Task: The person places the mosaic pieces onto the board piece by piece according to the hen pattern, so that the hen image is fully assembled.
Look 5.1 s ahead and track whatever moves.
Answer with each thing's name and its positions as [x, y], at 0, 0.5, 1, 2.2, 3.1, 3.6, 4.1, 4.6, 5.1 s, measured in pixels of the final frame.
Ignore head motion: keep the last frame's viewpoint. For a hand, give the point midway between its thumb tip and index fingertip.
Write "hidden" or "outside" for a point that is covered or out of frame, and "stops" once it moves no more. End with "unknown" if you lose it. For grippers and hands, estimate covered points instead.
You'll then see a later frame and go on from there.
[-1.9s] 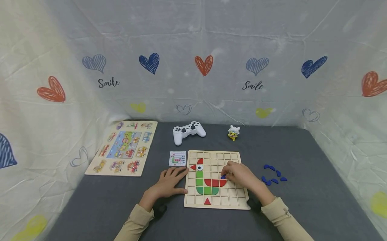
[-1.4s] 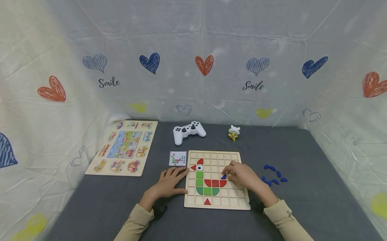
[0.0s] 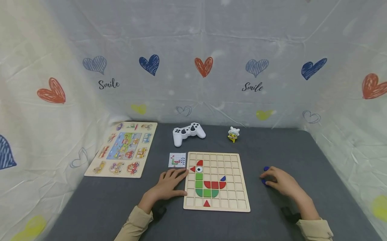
blue mosaic piece: [264, 181] [263, 180] [258, 179] [236, 173] [231, 171] stops
right hand: [262, 181] [260, 183] [255, 180] [233, 174] [228, 172] [228, 171] [230, 171] [238, 170] [251, 174]

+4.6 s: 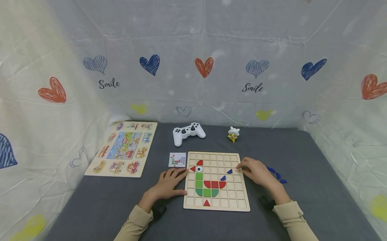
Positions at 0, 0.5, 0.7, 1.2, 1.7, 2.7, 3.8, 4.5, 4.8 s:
blue mosaic piece: hidden hidden hidden [269, 184] [267, 184] [250, 179] [231, 178] stops
right hand: [238, 170] [251, 174] [255, 177] [264, 185] [266, 185] [248, 181] [228, 180] [230, 180] [232, 180]

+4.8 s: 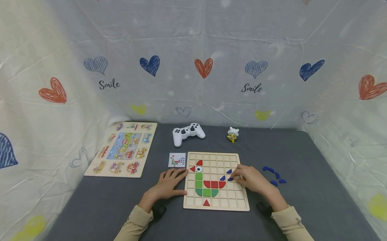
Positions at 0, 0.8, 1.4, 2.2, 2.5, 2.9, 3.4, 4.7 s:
blue mosaic piece: [275, 183] hidden hidden [277, 184] [275, 185] [270, 185] [259, 182] [234, 185]
right hand: [232, 180] [249, 182] [264, 184] [273, 188] [272, 188] [269, 188] [259, 184] [233, 186]

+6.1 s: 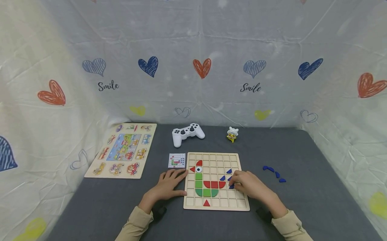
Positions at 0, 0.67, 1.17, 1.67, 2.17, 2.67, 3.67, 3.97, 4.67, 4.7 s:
blue mosaic piece: [265, 168] [265, 168] [265, 168] [265, 168] [265, 169] [263, 170] [249, 171] [244, 171] [237, 169] [237, 169]
right hand: [231, 187] [238, 185] [252, 177] [261, 172] [262, 170] [261, 173] [247, 172] [241, 171] [234, 170] [234, 170]

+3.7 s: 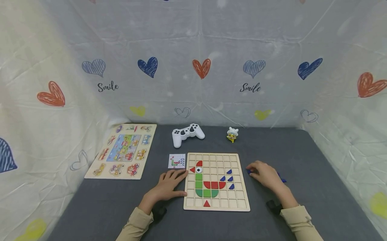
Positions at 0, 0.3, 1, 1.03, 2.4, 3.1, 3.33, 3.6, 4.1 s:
blue mosaic piece: [249, 171] [244, 171] [237, 170] stops
right hand: [247, 172] [242, 171] [234, 170] [234, 170] [234, 170] [235, 172] [235, 173] [239, 172] [253, 173]

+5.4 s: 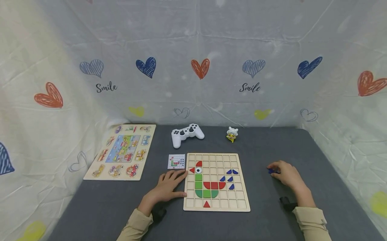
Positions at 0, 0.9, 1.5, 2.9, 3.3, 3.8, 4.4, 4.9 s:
blue mosaic piece: [271, 171] [260, 170] [247, 171] [236, 179] stops
right hand: [269, 172] [259, 171] [245, 173] [236, 181] [240, 180] [255, 178] [273, 177] [276, 176]

